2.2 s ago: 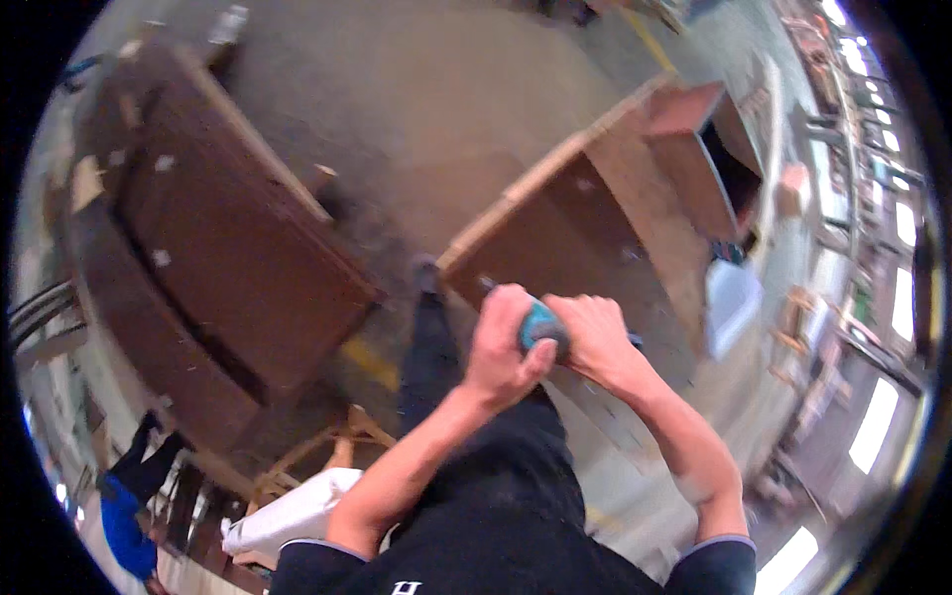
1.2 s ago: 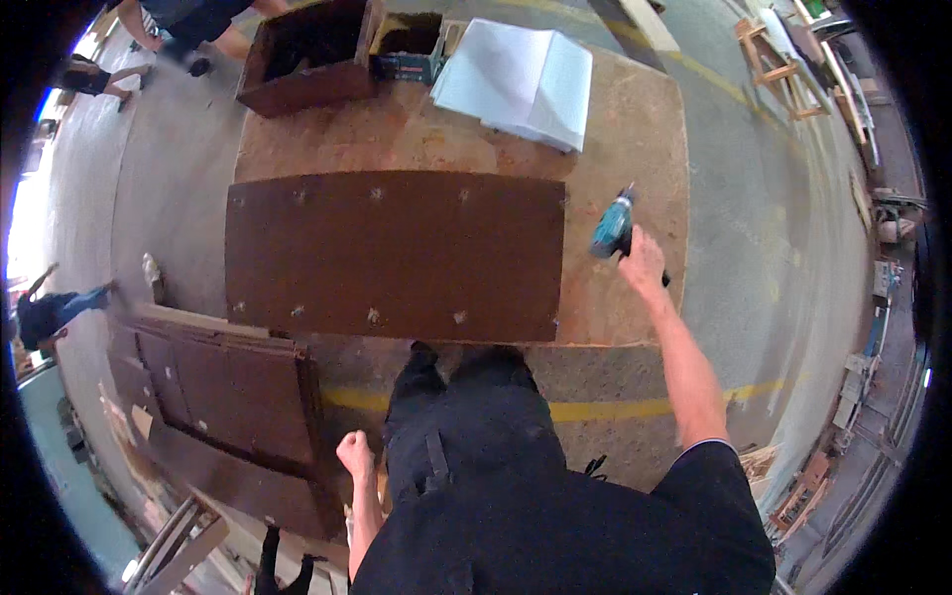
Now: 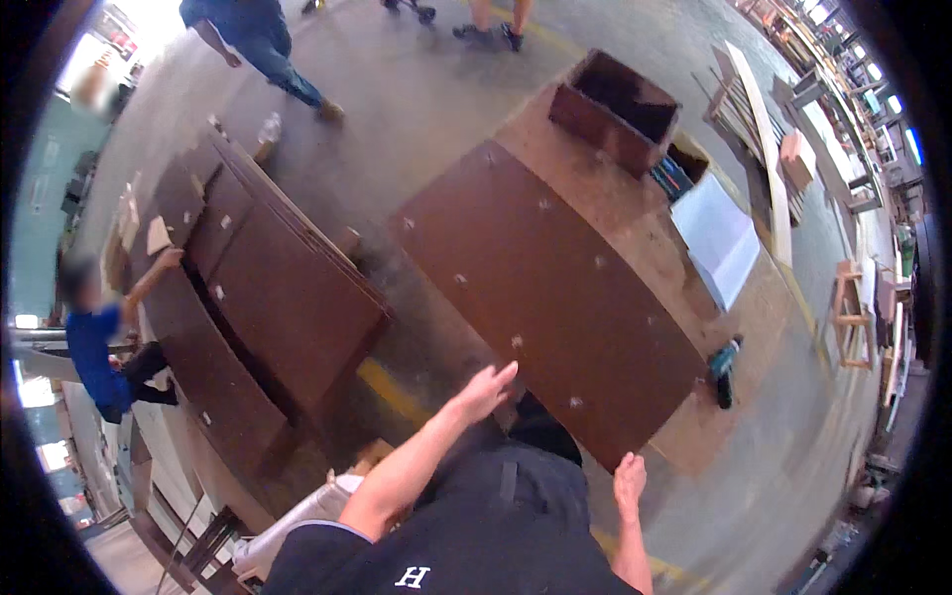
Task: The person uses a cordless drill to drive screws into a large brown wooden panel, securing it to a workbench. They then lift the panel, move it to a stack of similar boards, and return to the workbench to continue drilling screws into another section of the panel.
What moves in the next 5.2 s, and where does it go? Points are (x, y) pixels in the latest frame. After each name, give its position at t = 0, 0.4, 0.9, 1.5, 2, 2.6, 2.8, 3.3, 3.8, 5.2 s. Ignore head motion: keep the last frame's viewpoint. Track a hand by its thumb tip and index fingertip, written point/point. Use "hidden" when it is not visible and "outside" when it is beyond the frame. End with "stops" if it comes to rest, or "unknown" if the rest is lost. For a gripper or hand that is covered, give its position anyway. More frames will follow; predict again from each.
long brown panel with screws: (543, 297) (547, 307) (494, 386) (467, 575) outside outside outside outside outside outside
left hand: (507, 362)/(511, 369) (545, 354)/(550, 343) (511, 485)/(498, 463) outside outside outside outside outside outside outside
right hand: (628, 453)/(627, 463) (680, 449)/(665, 450) (681, 356)/(656, 362) (560, 562)/(548, 541) outside outside outside outside outside outside

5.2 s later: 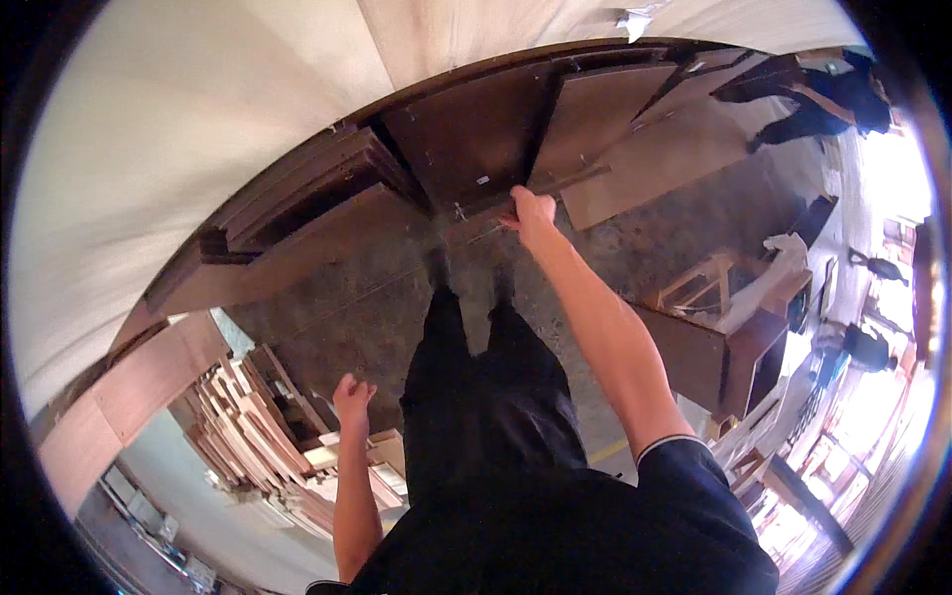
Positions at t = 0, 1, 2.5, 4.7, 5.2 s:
long brown panel with screws: (479, 231) (492, 156) (703, 315) hidden hidden
left hand: (364, 384)/(358, 390) (352, 385)/(342, 392) (621, 391)/(626, 393) (668, 484)/(667, 486) (680, 494)/(676, 497)
right hand: (511, 187)/(515, 194) (468, 119)/(462, 131) (641, 566)/(644, 564) unknown

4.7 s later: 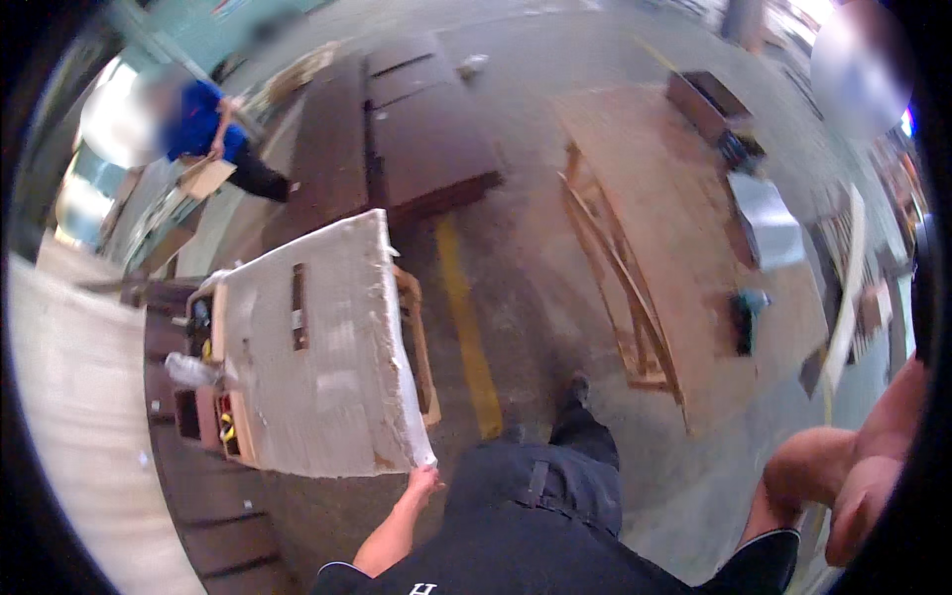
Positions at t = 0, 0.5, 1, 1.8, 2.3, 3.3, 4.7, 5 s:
left hand: (439, 470)/(439, 474) (486, 443)/(486, 452) (460, 374)/(463, 382) (436, 292)/(440, 297) (427, 246)/(419, 249) (443, 101)/(444, 103) (444, 61)/(444, 59) (427, 69)/(430, 78)

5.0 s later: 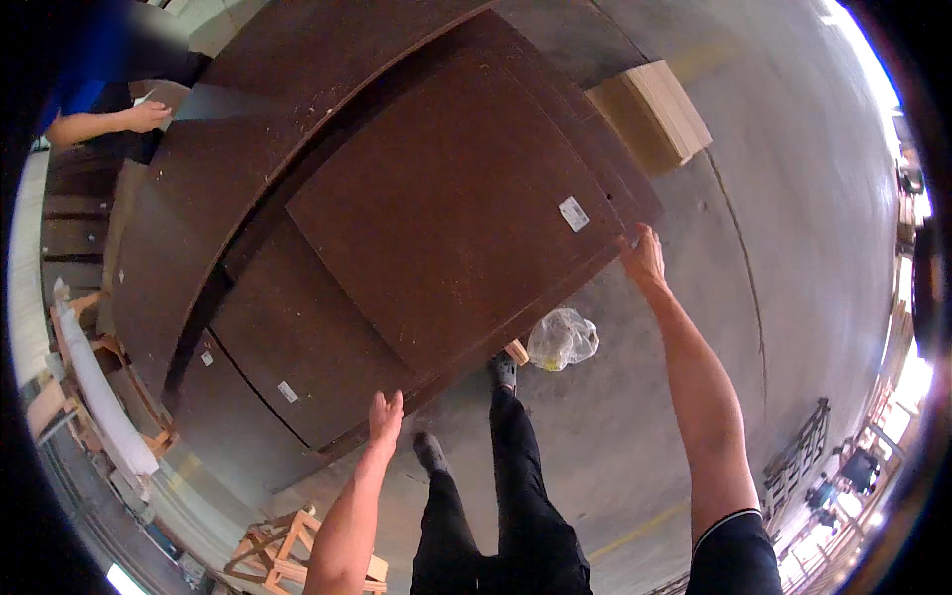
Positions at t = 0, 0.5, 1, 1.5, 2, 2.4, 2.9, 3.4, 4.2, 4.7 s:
square brown panel with label: (454, 220) (435, 224) (482, 266) (491, 392) (409, 571) outside outside outside (295, 583) (295, 577)
left hand: (399, 394)/(386, 395) (415, 335)/(407, 353) (431, 373)/(425, 390) (361, 431)/(404, 425) outside/(371, 594) outside outside outside (285, 593)/(292, 584) (276, 589)/(281, 581)
right hand: (620, 239)/(635, 229) (605, 218)/(618, 212) (653, 297)/(663, 301) (713, 389)/(704, 415) (572, 511)/(591, 501) (311, 591)/(340, 583) (216, 575)/(218, 572) (211, 592)/(209, 579) (239, 577)/(233, 563) (244, 579)/(236, 566)

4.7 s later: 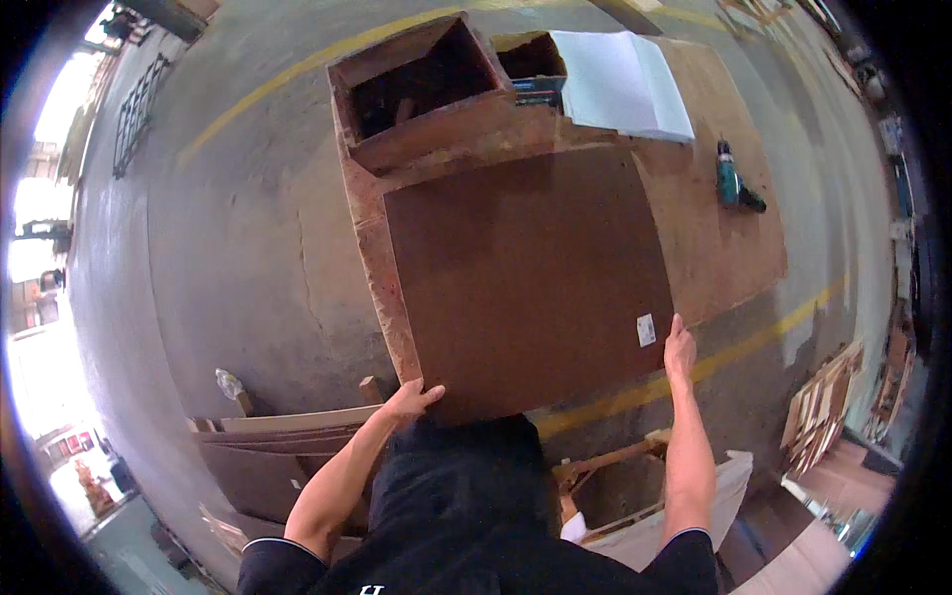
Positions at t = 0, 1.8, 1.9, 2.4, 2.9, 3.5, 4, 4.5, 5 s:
handful of dark screws: hidden hidden hidden hidden (674, 186) (694, 224) stops
left hand: (444, 388)/(441, 380) (525, 478)/(543, 482) (525, 477)/(543, 481) (503, 482)/(515, 480) (532, 467)/(536, 472) (651, 361)/(651, 366) (709, 304)/(707, 310) (691, 286)/(699, 290) (697, 291)/(705, 306)
right hand: (677, 313)/(672, 337) (365, 156)/(349, 154) (361, 161)/(345, 159) (446, 159)/(427, 148) (672, 168)/(668, 168) (683, 217)/(679, 218) (698, 215)/(694, 214) (704, 296)/(698, 289) (754, 206)/(753, 182)

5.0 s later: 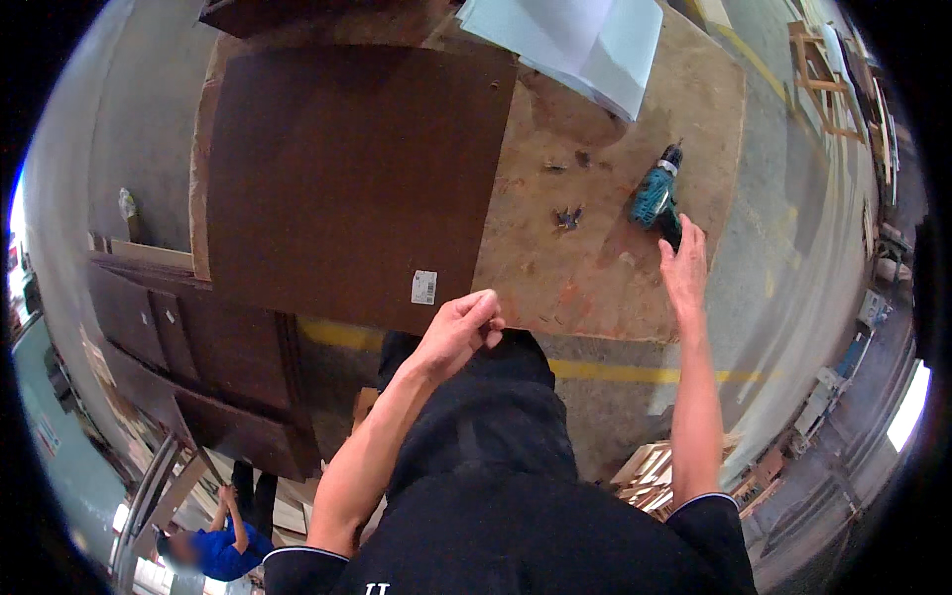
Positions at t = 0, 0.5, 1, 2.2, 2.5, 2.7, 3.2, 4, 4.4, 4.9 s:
teal cordless drill: (656, 193) (651, 189) (576, 99) (565, 83) (572, 191) (570, 207) (540, 211) (577, 45) stops
few dark screws: hidden hidden hidden hidden (457, 174) (464, 168) (468, 166) (515, 85) (515, 90) (498, 171)
left hand: (492, 293)/(495, 317) (476, 289)/(479, 292) (443, 250)/(447, 265) (447, 204)/(448, 222) (445, 139)/(463, 152) (450, 139)/(469, 151) (464, 134)/(478, 148) (500, 67)/(514, 70) (502, 66)/(513, 71) (509, 151)/(507, 159)
right hand: (666, 243)/(681, 215) (655, 216)/(678, 181) (554, 115)/(560, 125) (546, 108)/(553, 107) (541, 218)/(548, 212) (537, 239)/(544, 234) (546, 221)/(549, 195) (561, 77)/(567, 80) (561, 69)/(563, 61) (567, 75)/(567, 59)

